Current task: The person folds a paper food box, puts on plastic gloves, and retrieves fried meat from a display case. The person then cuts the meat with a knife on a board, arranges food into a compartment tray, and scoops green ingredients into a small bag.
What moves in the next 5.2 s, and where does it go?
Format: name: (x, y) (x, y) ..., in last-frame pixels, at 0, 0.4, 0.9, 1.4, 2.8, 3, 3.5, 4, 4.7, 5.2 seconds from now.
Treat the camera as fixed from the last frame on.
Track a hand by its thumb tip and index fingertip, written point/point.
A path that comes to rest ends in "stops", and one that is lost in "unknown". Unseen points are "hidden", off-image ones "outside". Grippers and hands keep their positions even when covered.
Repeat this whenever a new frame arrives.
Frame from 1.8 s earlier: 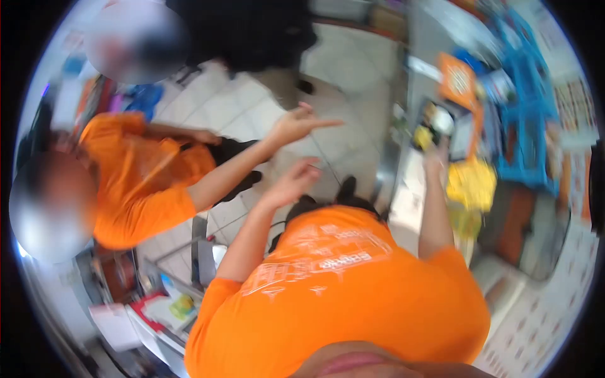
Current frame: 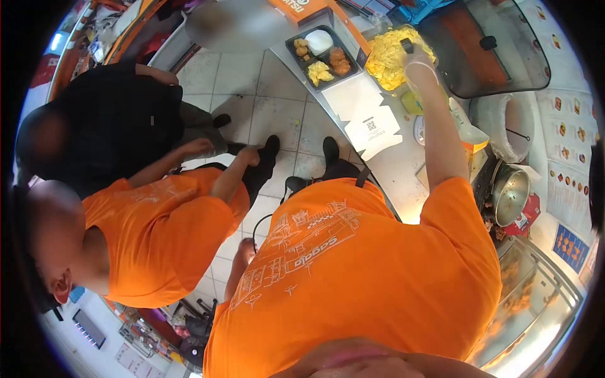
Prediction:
pack of small plastic bags: hidden hidden hidden hidden outside (251, 62) (199, 186) (250, 123) (231, 126) (223, 140)
left hand: (257, 243)/(257, 240) (263, 216)/(262, 209) (256, 230)/(255, 224) (253, 243)/(255, 240) (235, 94)/(240, 80) (197, 104)/(199, 85) (193, 187)/(197, 180) (253, 119)/(258, 117) (216, 126)/(220, 125) (207, 146)/(205, 142)
right hand: (407, 55)/(410, 50) (400, 56)/(399, 52) (327, 159)/(327, 153) (344, 67)/(345, 55) (321, 13)/outside (252, 80)/(242, 40) (208, 190)/(194, 172) (242, 142)/(223, 106) (237, 140)/(218, 103) (235, 149)/(204, 121)

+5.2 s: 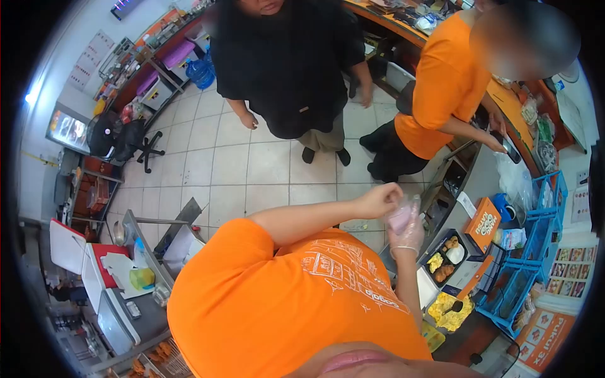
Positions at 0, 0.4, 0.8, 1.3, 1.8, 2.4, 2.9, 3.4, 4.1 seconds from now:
pack of small plastic bags: (401, 217) (473, 252) hidden hidden hidden hidden hidden hidden hidden
small clear plastic bag: (398, 200) (305, 202) (327, 203) (367, 204) (386, 254) (306, 235) (330, 238) (349, 262) (380, 285)
left hand: (397, 204)/(398, 200) (294, 208)/(291, 208) (240, 260)/(238, 257) (364, 210)/(360, 214) (375, 261)/(379, 253) (303, 232)/(306, 232) (319, 237)/(317, 237) (348, 264)/(345, 262) (382, 288)/(376, 285)
right hand: (391, 226)/(418, 201) (468, 256)/(479, 249) (487, 276)/(497, 272) (467, 252)/(463, 248) (391, 243)/(384, 241) (307, 245)/(308, 247) (333, 250)/(343, 249) (352, 260)/(350, 261) (384, 284)/(377, 284)

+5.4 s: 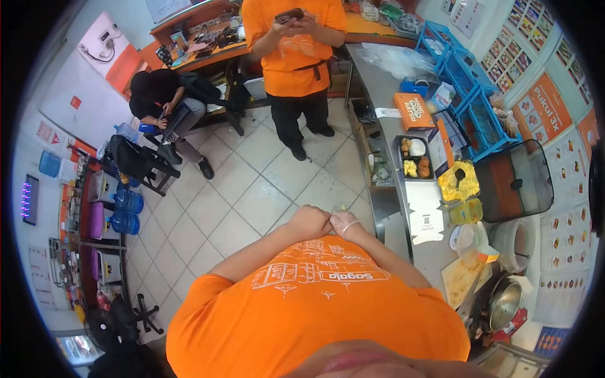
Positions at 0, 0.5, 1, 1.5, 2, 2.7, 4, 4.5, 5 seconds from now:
small clear plastic bag: (331, 219) (316, 222) (297, 220) (296, 223) (315, 228) (375, 217) (479, 246) (495, 233) (528, 234)
long black spoon: (522, 252) (522, 252) (522, 252) (522, 252) (522, 252) (522, 252) hidden (509, 243) (541, 243)
left hand: (330, 225)/(322, 223) (313, 233)/(306, 232) (295, 229)/(290, 230) (296, 224)/(295, 231) (311, 231)/(308, 237) (374, 232)/(386, 213) (479, 259)/(480, 252) (495, 244)/(497, 234) (528, 247)/(525, 238)
right hand: (331, 220)/(333, 222) (315, 231)/(318, 231) (298, 229)/(301, 230) (302, 228)/(304, 229) (319, 233)/(324, 234) (370, 221)/(370, 225) (518, 249)/(517, 248) (506, 243)/(503, 244) (538, 255)/(534, 254)

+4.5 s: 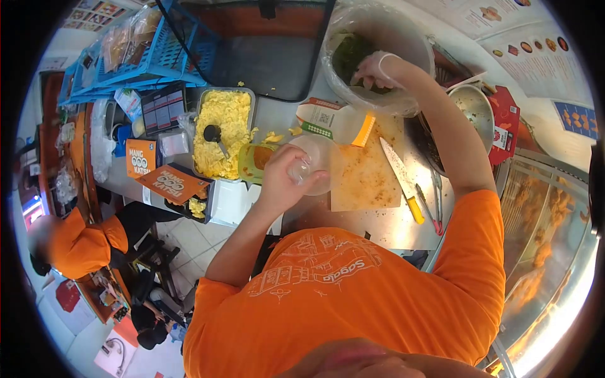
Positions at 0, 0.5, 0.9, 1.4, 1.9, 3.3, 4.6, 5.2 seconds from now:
small clear plastic bag: (301, 170) (368, 60) (406, 54) (384, 32) hidden (278, 273) (198, 318) (164, 262)
long black spoon: (364, 77) (455, 67) (502, 88) hidden hidden hidden hidden hidden
left hand: (321, 174)/(306, 162) (396, 80)/(370, 70) (433, 72)/(413, 52) (403, 43)/(385, 28) (365, 58)/(374, 21) (271, 281)/(270, 276) (195, 318)/(195, 318) (162, 265)/(162, 262)
right hand: (363, 79)/(360, 81) (437, 69)/(427, 69) (453, 79)/(450, 66) (429, 51)/(433, 54) (423, 52)/(425, 52) (297, 266)/(294, 258) (198, 319)/(199, 316) (167, 265)/(167, 262)

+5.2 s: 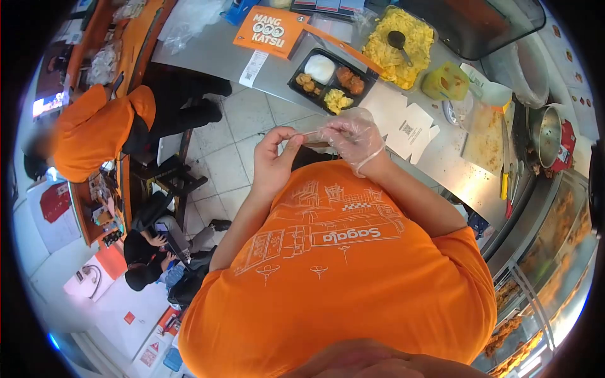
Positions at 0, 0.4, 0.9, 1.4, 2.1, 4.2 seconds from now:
small clear plastic bag: (314, 133) (282, 89) (274, 87) (281, 82) hidden hidden
left hand: (299, 139)/(298, 137) (277, 89)/(278, 88) (271, 84)/(273, 80) (278, 76)/(280, 75) (253, 119)/(260, 109) (272, 216)/(271, 211)
right hand: (329, 135)/(325, 132) (290, 87)/(285, 84) (272, 86)/(274, 86) (286, 82)/(287, 82) (302, 164)/(301, 159) (324, 136)/(321, 137)

